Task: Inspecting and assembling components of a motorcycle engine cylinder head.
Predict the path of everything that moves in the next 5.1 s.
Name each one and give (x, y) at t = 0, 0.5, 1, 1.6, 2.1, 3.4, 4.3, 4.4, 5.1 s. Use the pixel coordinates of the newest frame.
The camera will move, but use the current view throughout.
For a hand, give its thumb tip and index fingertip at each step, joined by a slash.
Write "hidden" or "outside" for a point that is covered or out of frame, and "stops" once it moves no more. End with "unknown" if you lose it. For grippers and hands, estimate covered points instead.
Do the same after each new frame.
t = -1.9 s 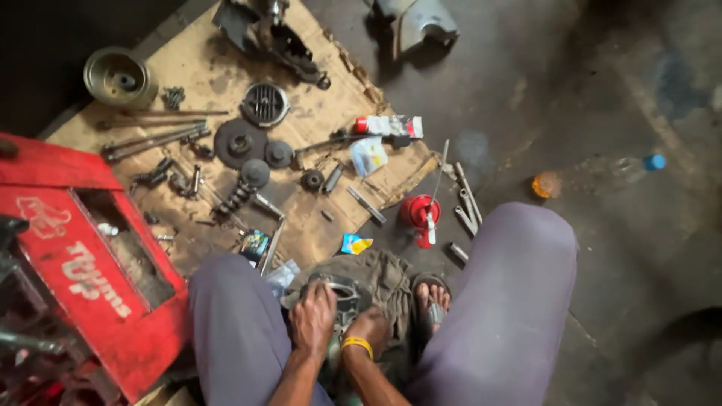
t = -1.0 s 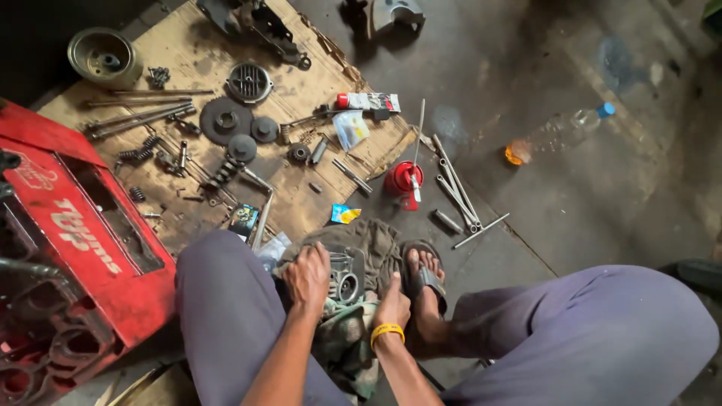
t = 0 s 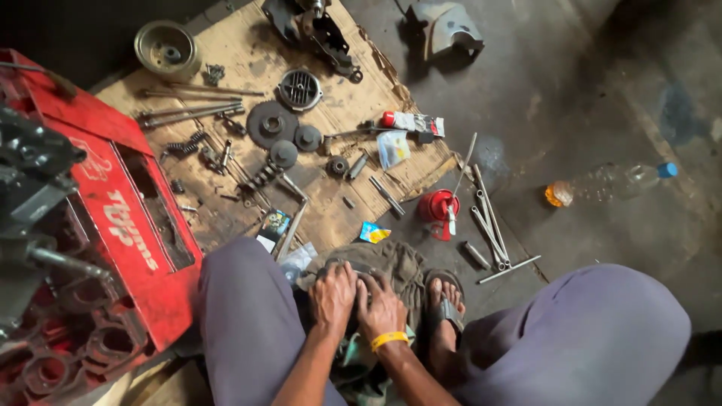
finned metal cylinder head: (354, 291) (358, 286) (356, 282) (359, 282) (360, 285) (363, 303) (354, 289) (356, 289) (361, 282)
right hand: (362, 286)/(363, 274) (370, 282)/(369, 278) (373, 284)/(369, 274) (358, 303)/(363, 279) (380, 301)/(371, 275) (425, 316)/(400, 332) (374, 282)/(372, 301) (375, 282)/(373, 301) (393, 284)/(385, 303)

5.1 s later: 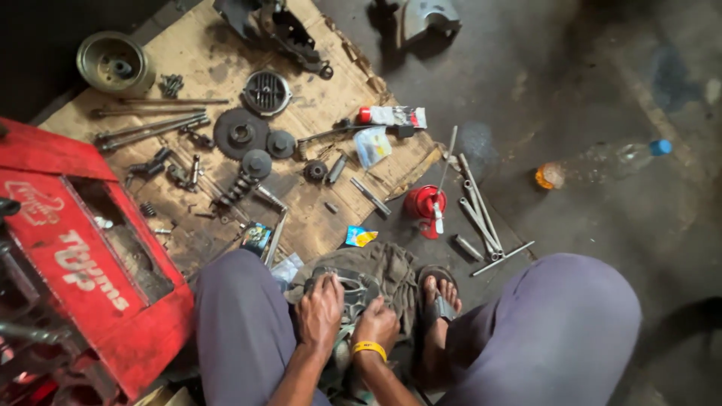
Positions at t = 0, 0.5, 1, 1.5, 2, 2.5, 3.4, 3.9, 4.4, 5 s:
left hand: (334, 278)/(330, 281) (335, 274)/(330, 282) (332, 271)/(327, 285) (321, 277)/(319, 281) (314, 278)/(312, 278) (315, 276)/(312, 275) (314, 279)/(312, 282) (318, 281)/(316, 287) (314, 281)/(314, 288) (316, 278)/(316, 281)
right hand: (379, 294)/(372, 312) (386, 293)/(378, 308) (407, 303)/(391, 330) (375, 276)/(375, 299) (365, 277)/(364, 272) (370, 281)/(371, 280) (339, 292)/(339, 280) (399, 292)/(390, 292) (396, 289)/(384, 316) (365, 282)/(365, 301)

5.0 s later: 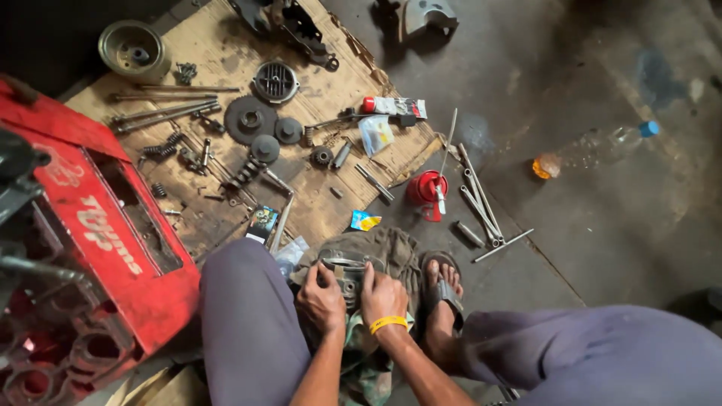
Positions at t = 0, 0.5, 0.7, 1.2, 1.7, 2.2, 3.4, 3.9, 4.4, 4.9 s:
right hand: (368, 263)/(369, 285) (368, 271)/(366, 295) (374, 272)/(370, 298) (369, 270)/(368, 294) (343, 280)/(351, 297) (397, 285)/(393, 307) (361, 266)/(362, 289) (349, 279)/(354, 297) (344, 294)/(359, 309) (408, 283)/(400, 311)

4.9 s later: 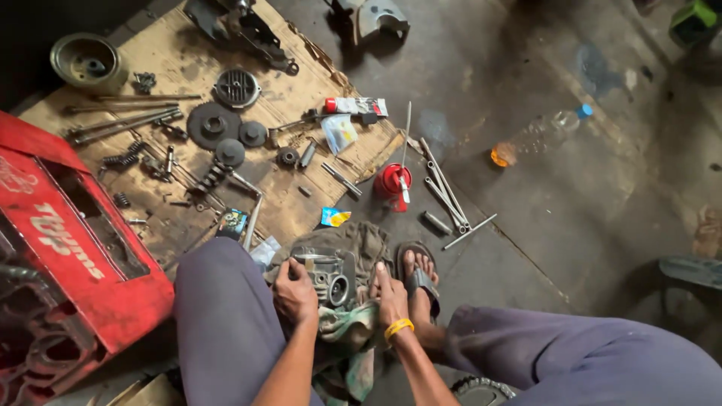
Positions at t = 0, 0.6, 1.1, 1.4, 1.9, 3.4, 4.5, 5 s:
finned metal cylinder head: (324, 277) (321, 270) (317, 265) (313, 266) (313, 269) (314, 271) (328, 279) (334, 282)
right hand: (381, 267)/(376, 296) (352, 246)/(353, 272) (334, 249)/(340, 257) (329, 254)/(333, 258) (324, 265)/(327, 261) (317, 271)/(320, 261) (393, 282)/(379, 305) (397, 275)/(380, 301)

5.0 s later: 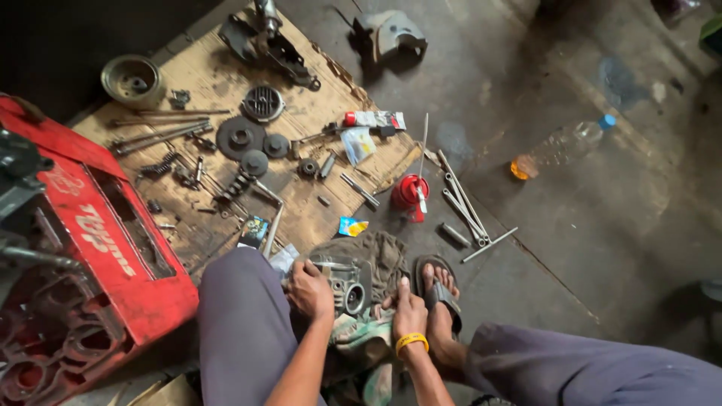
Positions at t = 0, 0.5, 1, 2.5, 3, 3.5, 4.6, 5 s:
finned metal cylinder head: (341, 285) hidden hidden outside outside outside (316, 307) (313, 300)
dirty green checked rag: (364, 316) hidden hidden hidden hidden hidden (364, 332) (362, 323)
left hand: (309, 263)/(305, 267) (284, 266)/(276, 246) (288, 278)/(274, 257) outside outside unknown
right hand: (403, 279)/(386, 306) (348, 260)/(354, 257) unknown

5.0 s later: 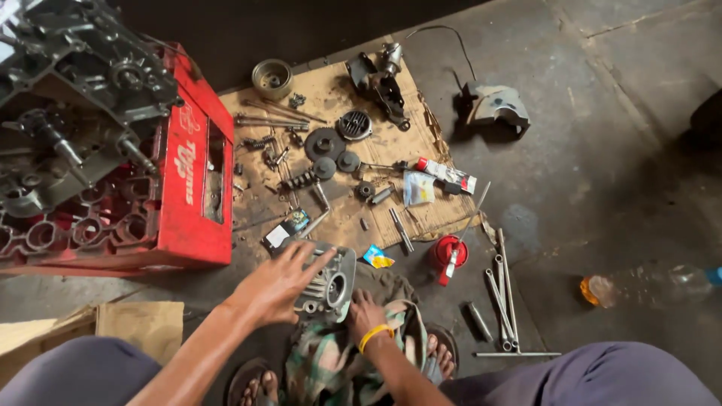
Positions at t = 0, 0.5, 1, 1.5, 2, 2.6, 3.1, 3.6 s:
finned metal cylinder head: (319, 282) (326, 272) (282, 227) (276, 219) (333, 253) (331, 276) (336, 280) (331, 273)
left hand: (288, 324)/(334, 249) (300, 311)/(342, 248) (265, 280)/(267, 188) (230, 263)/(242, 166) (307, 303)/(338, 229) (302, 300)/(351, 257) (307, 301)/(350, 247) (340, 287)/(348, 230)
right hand: (351, 317)/(349, 302) (373, 276)/(373, 271) (363, 232)/(360, 215) (346, 245)/(365, 232) (358, 266)/(377, 243) (380, 272)/(350, 266) (380, 277)/(359, 272) (402, 301)/(401, 289)

